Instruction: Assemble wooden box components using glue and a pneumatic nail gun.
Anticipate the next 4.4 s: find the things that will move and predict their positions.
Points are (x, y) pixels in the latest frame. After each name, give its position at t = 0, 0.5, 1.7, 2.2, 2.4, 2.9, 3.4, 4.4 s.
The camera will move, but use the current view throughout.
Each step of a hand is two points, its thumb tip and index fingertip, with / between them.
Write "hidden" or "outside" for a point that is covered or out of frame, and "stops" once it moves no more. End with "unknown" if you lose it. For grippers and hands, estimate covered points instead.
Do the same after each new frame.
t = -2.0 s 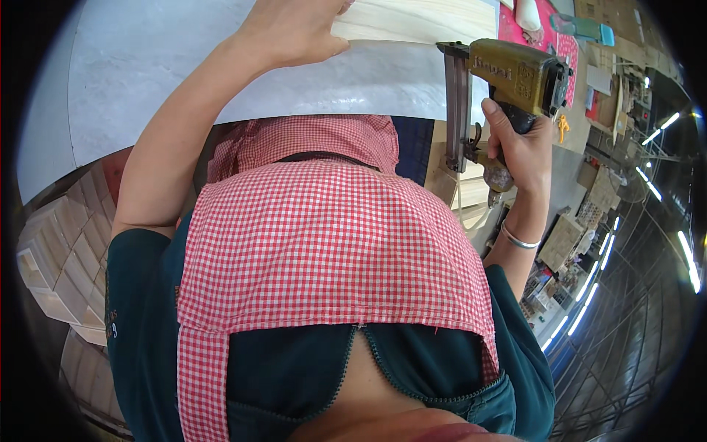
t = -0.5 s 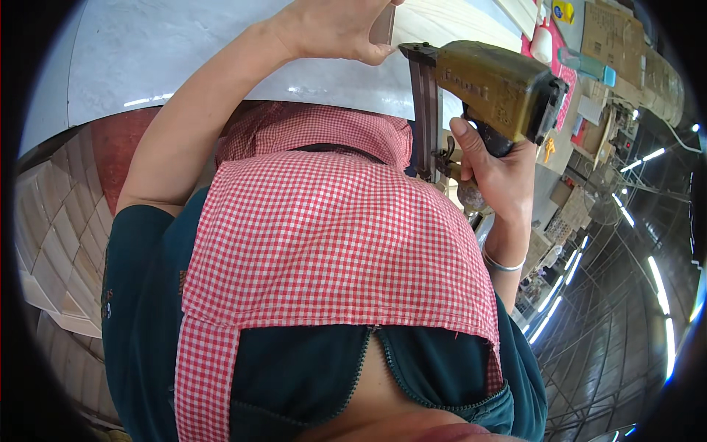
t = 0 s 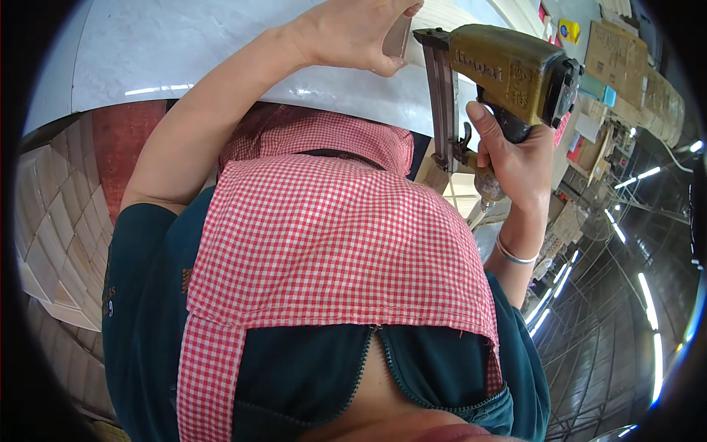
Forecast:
pneumatic nail gun: (503, 80) (505, 73) (528, 37) (550, 70) (548, 68) (544, 69) (544, 116) hidden
wooden box with bottom panel: (442, 31) (439, 27) (440, 37) (453, 46) (451, 46) (446, 45) (450, 29) (57, 300)
left hand: (396, 67)/(408, 19) (398, 64)/(409, 14) (410, 25)/(380, 1) (433, 54)/(457, 32) (432, 51)/(455, 29) (429, 49)/(452, 29) (421, 50)/(413, 4) (62, 317)/(59, 315)
right hand: (467, 112)/(479, 102) (468, 106)/(481, 97) (509, 57)/(515, 72) (535, 81)/(539, 96) (533, 79)/(535, 93) (530, 83)/(531, 96) (525, 131)/(536, 121) (529, 91)/(534, 92)

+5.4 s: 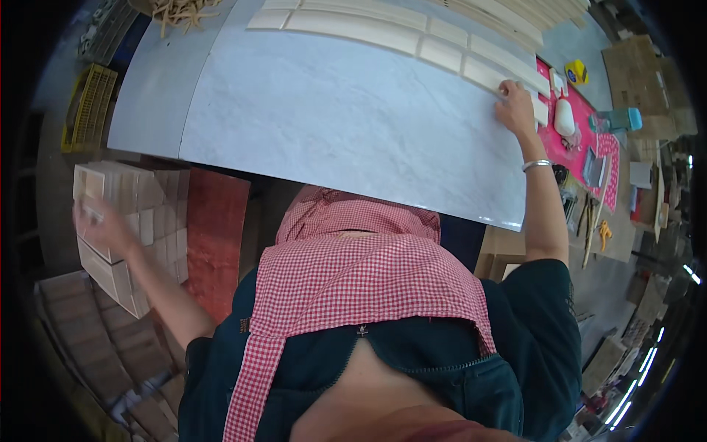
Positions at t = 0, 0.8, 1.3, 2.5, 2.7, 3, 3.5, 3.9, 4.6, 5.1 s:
foldable wooden box frame: (403, 42) (440, 49) (411, 112) (416, 118) (418, 119) (419, 119) (418, 121) (419, 119) (420, 115) (447, 100)
left hand: (95, 195)/(82, 194) (279, 80)/(290, 67) (347, 84)/(347, 91) (353, 152)/(343, 82) (355, 151)/(346, 83) (350, 144)/(353, 84) (351, 145)/(355, 85) (348, 138)/(356, 92) (344, 143)/(356, 87) (390, 140)/(376, 80)
right hand: (503, 105)/(502, 86) (518, 123)/(520, 108) (406, 147)/(417, 138) (351, 146)/(379, 138) (335, 141)/(367, 135) (337, 137)/(366, 135) (351, 149)/(344, 139) (347, 151)/(343, 141) (378, 140)/(395, 119) (555, 200)/(565, 206)

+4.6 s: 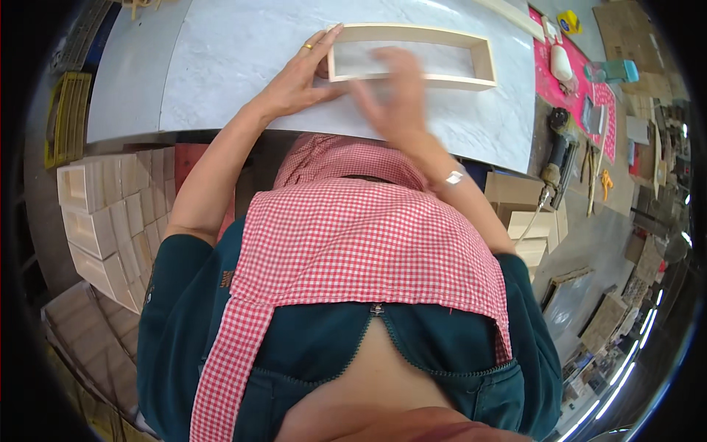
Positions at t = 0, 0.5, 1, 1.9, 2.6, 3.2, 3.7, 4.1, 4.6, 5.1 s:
pneumatic nail gun: (559, 144) (561, 136) (592, 130) hidden hidden hidden hidden hidden hidden outside
foldable wooden box frame: (411, 57) (437, 38) (448, 14) outside outside outside outside outside outside outside
left hand: (333, 88)/(342, 30) (383, 77)/(362, 21) (386, 49)/outside outside outside outside outside outside outside (489, 2)/outside
right hand: (370, 78)/(387, 54) (556, 144)/(566, 150) (569, 149)/(577, 150) (628, 16)/(621, 7) (620, 14)/outside (621, 30)/(622, 11) (631, 24)/(628, 14) (627, 25)/(624, 21) (630, 23)/(624, 19) (626, 14)/(613, 8)

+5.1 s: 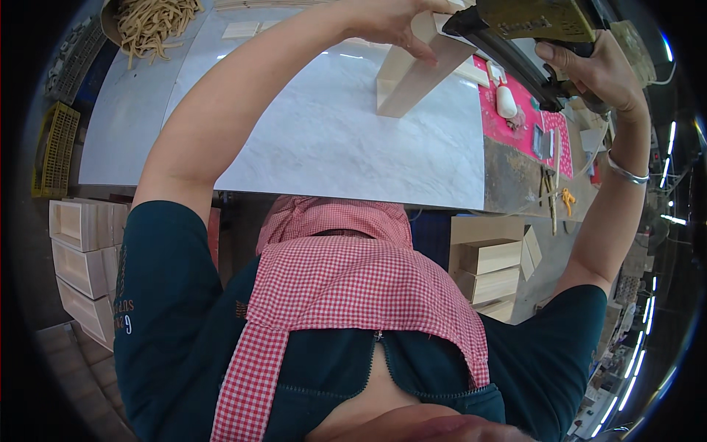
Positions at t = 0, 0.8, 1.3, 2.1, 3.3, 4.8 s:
pneumatic nail gun: (536, 27) (544, 35) (522, 151) (505, 175) (505, 175) (516, 167)
foldable wooden box frame: (423, 64) (423, 65) (338, 88) (338, 113) (345, 124) (346, 109)
white glue bottle with red nozzle: (505, 101) (505, 101) (505, 101) (501, 98) (477, 90) (487, 102)
left hand: (429, 68)/(459, 27) (431, 66)/(450, 20) (296, 117)/(269, 59) (335, 139)/(342, 128) (345, 148)/(348, 142) (293, 130)/(281, 74)
right hand: (537, 47)/(532, 43) (541, 71)/(549, 52) (519, 174)/(528, 156) (505, 101)/(521, 106) (492, 94)/(497, 91) (507, 175)/(521, 175)

